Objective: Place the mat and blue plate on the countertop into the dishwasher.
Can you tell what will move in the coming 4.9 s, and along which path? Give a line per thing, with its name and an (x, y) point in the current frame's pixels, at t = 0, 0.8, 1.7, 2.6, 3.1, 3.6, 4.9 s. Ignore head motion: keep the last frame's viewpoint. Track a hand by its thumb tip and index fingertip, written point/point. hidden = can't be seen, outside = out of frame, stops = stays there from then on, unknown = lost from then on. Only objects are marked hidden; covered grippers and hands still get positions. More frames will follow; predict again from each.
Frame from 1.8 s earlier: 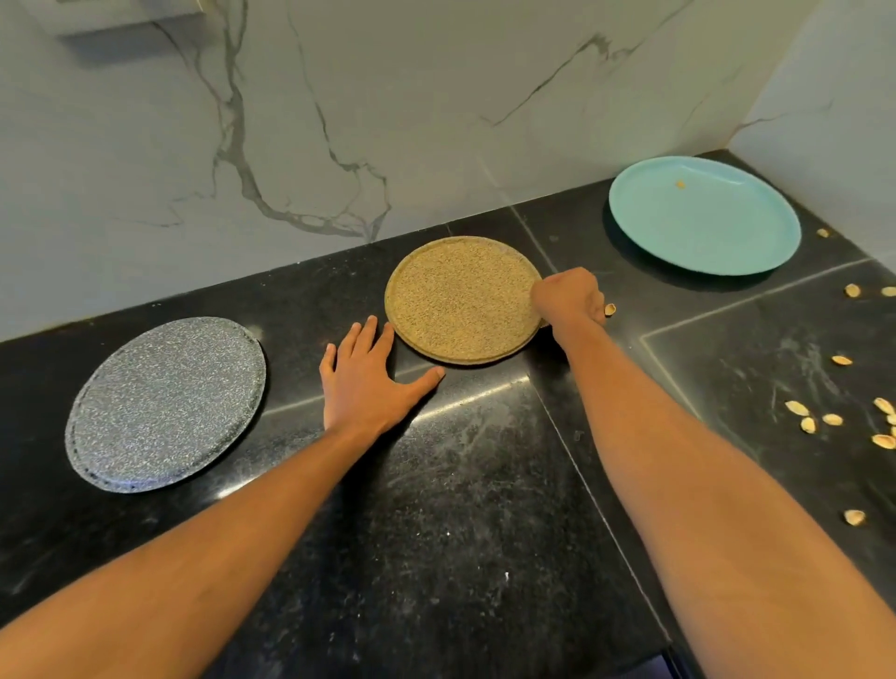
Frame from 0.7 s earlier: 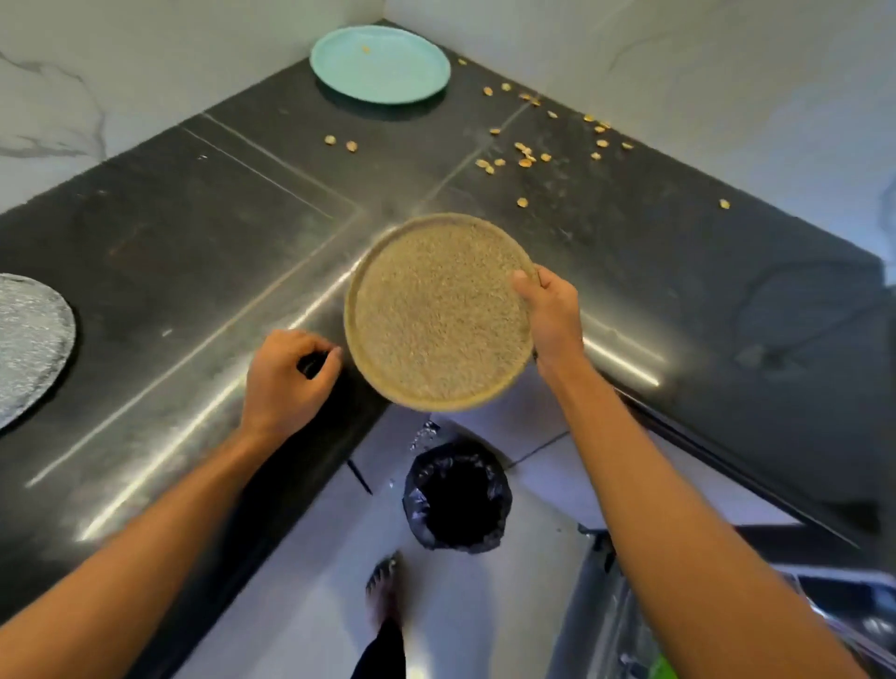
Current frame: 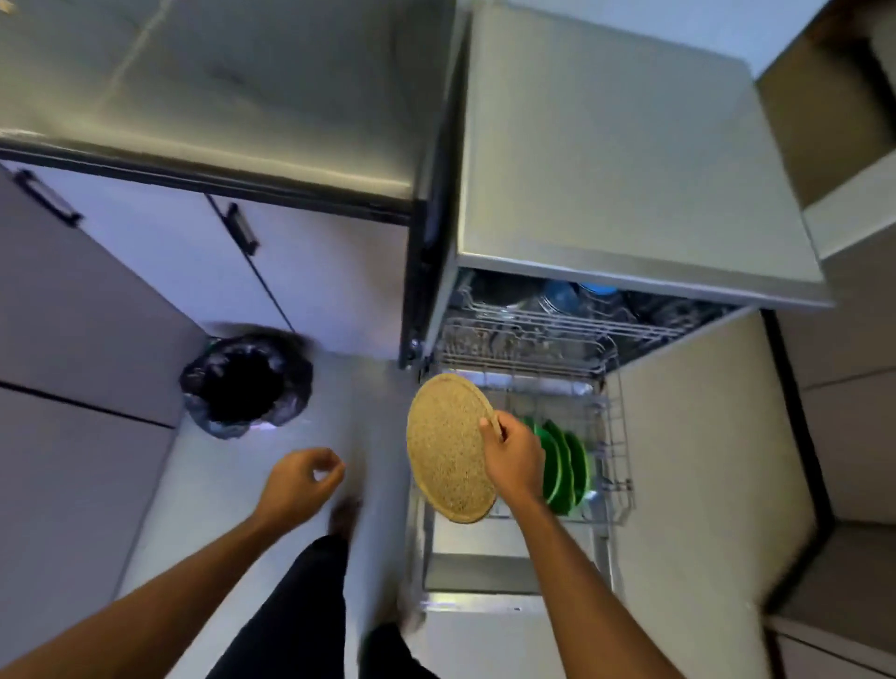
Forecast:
tan speckled round plate: (454, 447) (625, 453) (611, 460) (609, 471) stops
left hand: (344, 471)/(338, 483) (540, 511)/(537, 510) (549, 514)/(546, 518) (542, 508)/(542, 510) (432, 492)/(437, 490) outside outside
right hand: (485, 421)/(482, 427) (662, 468)/(662, 458) (634, 472)/(636, 461) (651, 491)/(648, 486) (507, 497)/(503, 497) outside outside

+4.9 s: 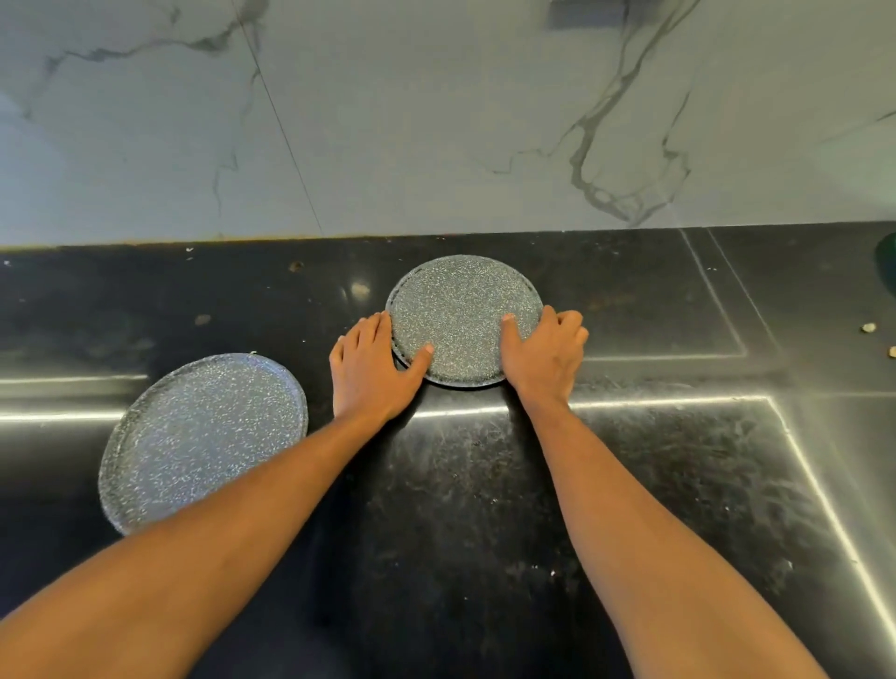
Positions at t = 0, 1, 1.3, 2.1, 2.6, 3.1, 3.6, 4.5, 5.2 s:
gray speckled round plate: (463, 319) (536, 485) outside hidden outside outside outside outside outside
left hand: (427, 343)/(383, 310) (401, 366)/(481, 406) outside outside outside outside outside outside outside
right hand: (509, 315)/(537, 321) (614, 561)/(635, 541) outside unknown

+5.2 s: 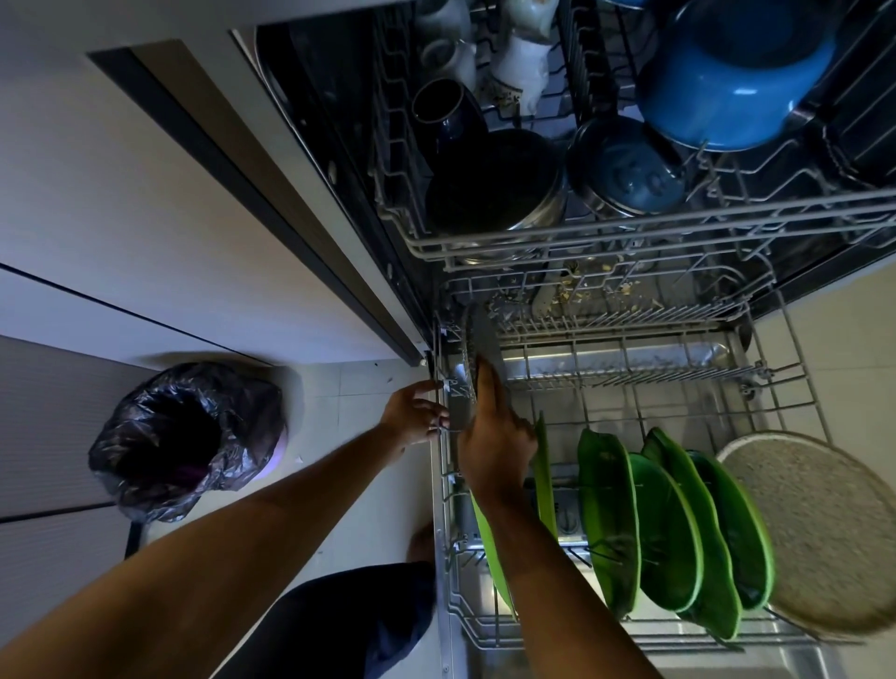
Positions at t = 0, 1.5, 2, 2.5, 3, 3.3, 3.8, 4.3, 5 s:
gray speckled round plate: (484, 358) (470, 339) (470, 349) (472, 360) stops
left hand: (434, 419)/(439, 388) (430, 417)/(439, 387) (429, 433)/(433, 402) (295, 528)/(329, 491) unknown
right hand: (476, 412)/(486, 364) (450, 367)/(461, 327) (448, 408)/(478, 357) (453, 528)/(451, 513) outside unknown

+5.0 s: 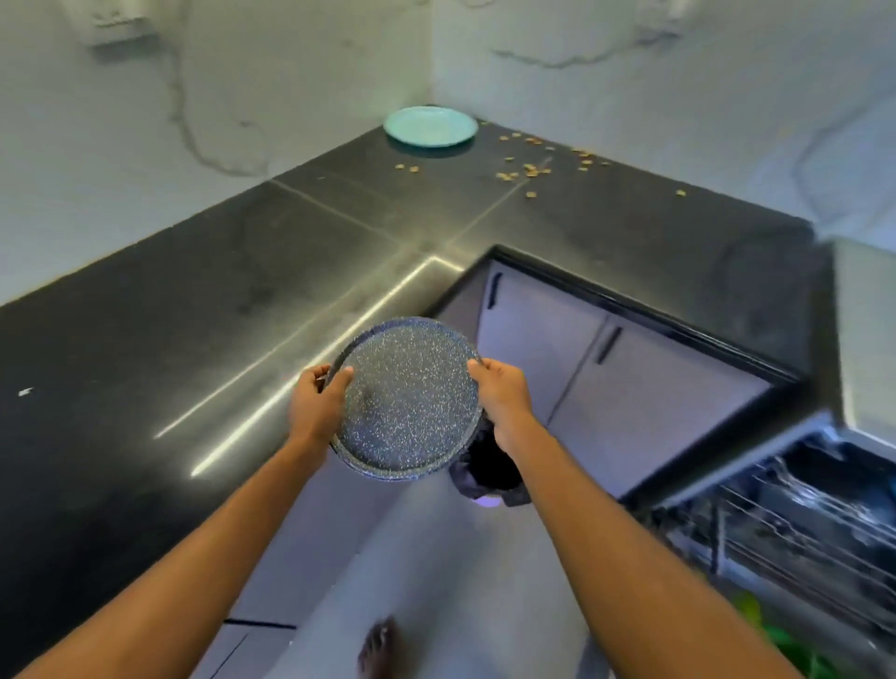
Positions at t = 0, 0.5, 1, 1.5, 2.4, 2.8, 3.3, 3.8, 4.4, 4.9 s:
gray speckled round plate: (406, 398) (743, 672) (870, 646) (800, 552) (751, 532) (754, 542) (756, 542) (744, 535) (761, 551) (832, 566)
left hand: (348, 369)/(340, 369) (655, 591)/(638, 578) (704, 607)/(707, 607) (693, 560)/(677, 545) (684, 537)/(689, 547) (684, 537)/(683, 544) (683, 536)/(682, 544) (682, 536)/(682, 544) (681, 546)/(675, 548) (700, 541)/(703, 543)
right hand: (466, 366)/(467, 385) (767, 628)/(763, 639) (888, 654)/(872, 662) (806, 587)/(798, 565) (740, 560)/(748, 539) (752, 587)/(763, 553) (753, 586)/(764, 552) (737, 567)/(750, 541) (760, 606)/(759, 596) (810, 620)/(796, 616)

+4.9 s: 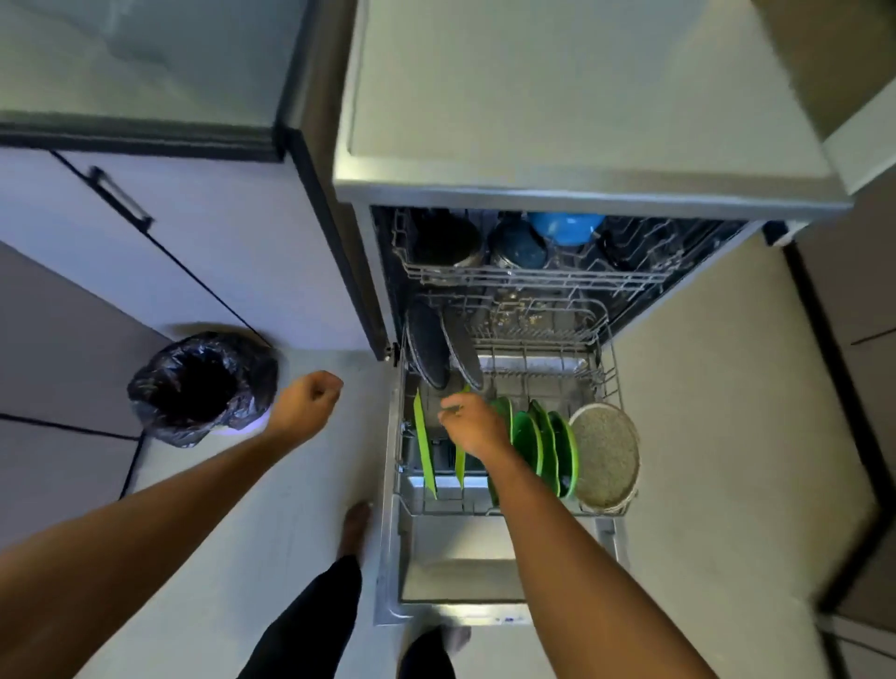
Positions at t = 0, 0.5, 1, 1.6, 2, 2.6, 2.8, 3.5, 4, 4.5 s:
light blue plate: hidden outside outside outside outside outside outside outside (46, 174) (468, 428)
left hand: (332, 392)/(341, 391) outside/(2, 306) outside outside outside outside outside outside outside (328, 411)/(335, 405)
right hand: (444, 414)/(441, 413) (172, 325)/(176, 313) outside outside outside outside outside outside (199, 161)/(205, 148) (560, 423)/(556, 424)

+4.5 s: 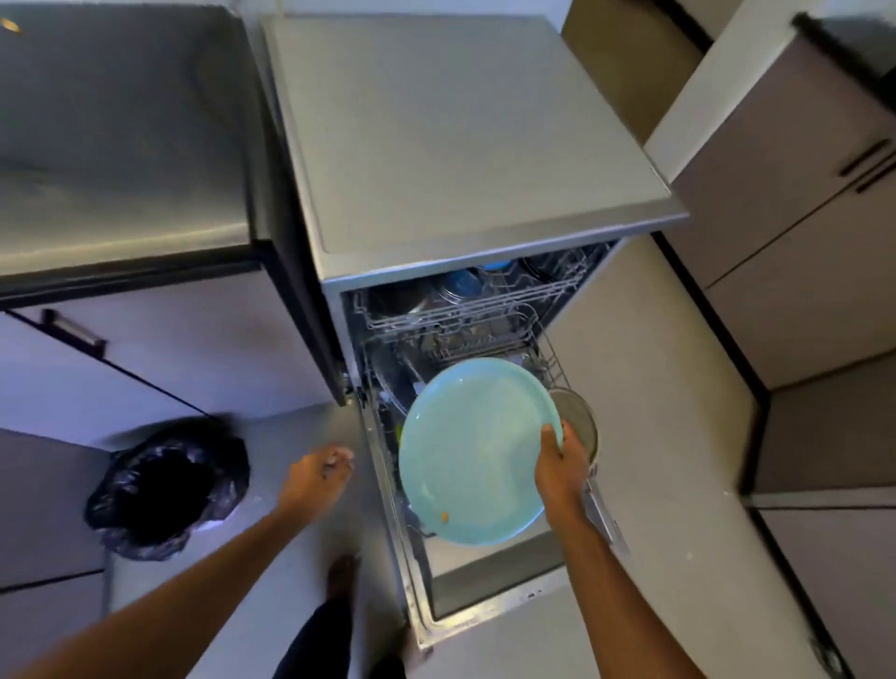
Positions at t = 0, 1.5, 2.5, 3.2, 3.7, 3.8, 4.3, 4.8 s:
light blue plate: (480, 449) (535, 334) (532, 335) (537, 348) (533, 339) (531, 337) (524, 330) (510, 346)
left hand: (345, 473)/(351, 466) (404, 417)/(377, 429) stops
right hand: (547, 422)/(541, 423) (568, 336)/(565, 329) (559, 342)/(565, 324) (566, 365)/(566, 355) (555, 350)/(557, 336) (555, 347)/(557, 333) (546, 335)/(544, 321) (523, 368)/(524, 348)

